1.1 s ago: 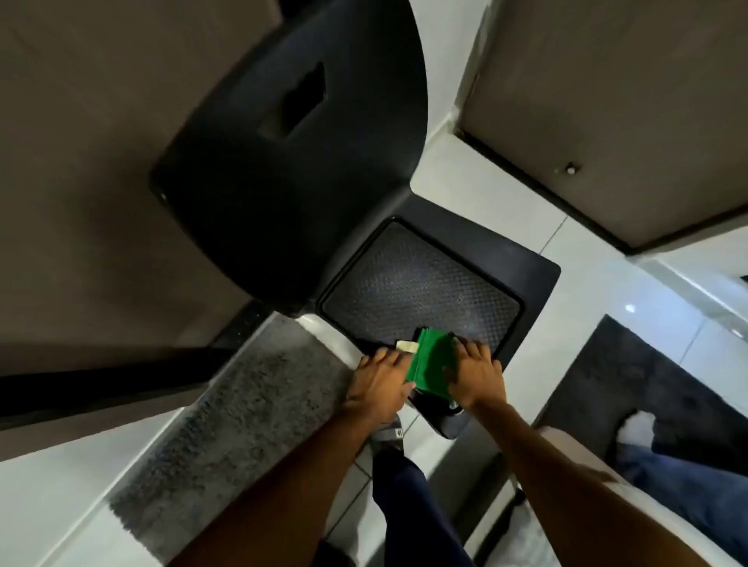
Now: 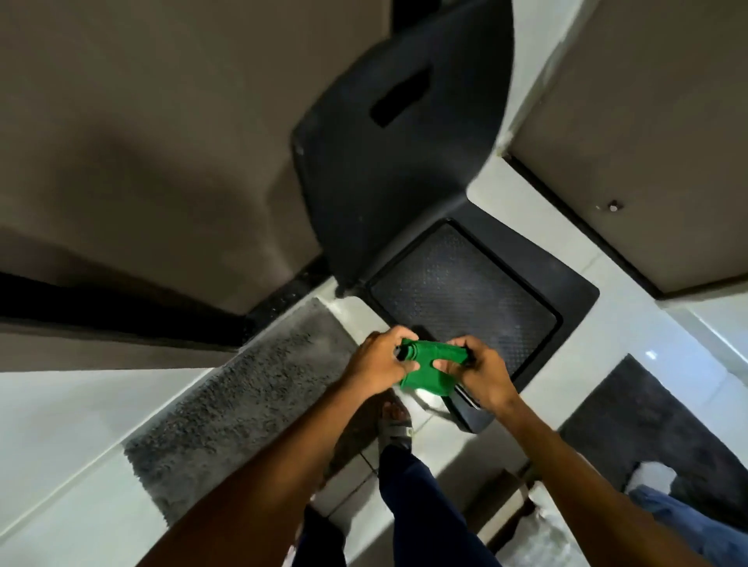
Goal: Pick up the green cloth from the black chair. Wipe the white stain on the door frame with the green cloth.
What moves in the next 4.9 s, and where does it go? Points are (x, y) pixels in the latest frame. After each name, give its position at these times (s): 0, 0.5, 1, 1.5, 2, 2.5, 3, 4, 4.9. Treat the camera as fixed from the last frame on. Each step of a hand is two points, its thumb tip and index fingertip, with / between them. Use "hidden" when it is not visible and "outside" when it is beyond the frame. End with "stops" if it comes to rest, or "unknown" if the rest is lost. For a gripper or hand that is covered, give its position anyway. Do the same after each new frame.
folded green cloth: (432, 366) (64, 426) hidden hidden hidden hidden hidden hidden hidden
left hand: (417, 365)/(415, 340) outside unknown
right hand: (437, 367)/(445, 353) (101, 407)/(97, 369) unknown

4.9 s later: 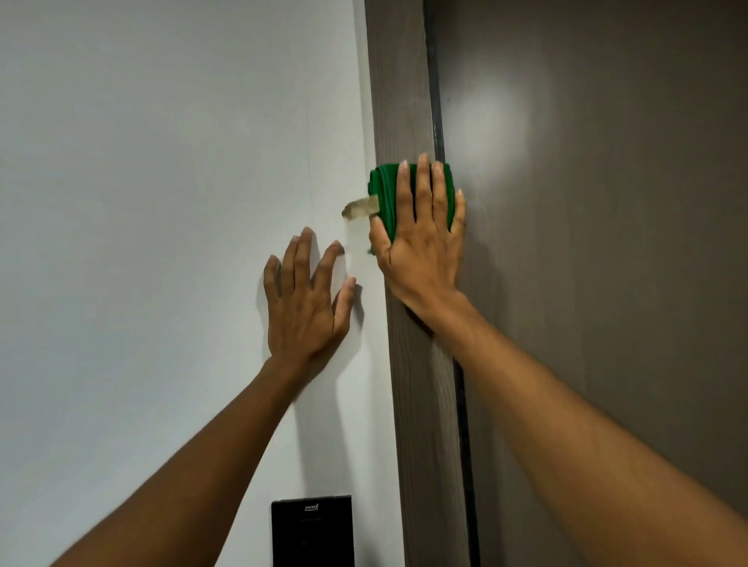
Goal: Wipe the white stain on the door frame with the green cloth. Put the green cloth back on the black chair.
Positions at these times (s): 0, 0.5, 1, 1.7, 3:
folded green cloth: (410, 207) (409, 122) (414, 239) (429, 456) outside
left hand: (350, 281)/(331, 244) (349, 279)/(331, 241) (355, 360)/(338, 319) (396, 479)/(385, 464) outside
right hand: (377, 218)/(411, 168) (374, 127)/(412, 81) (378, 253)/(414, 204) (453, 458)/(438, 401) outside

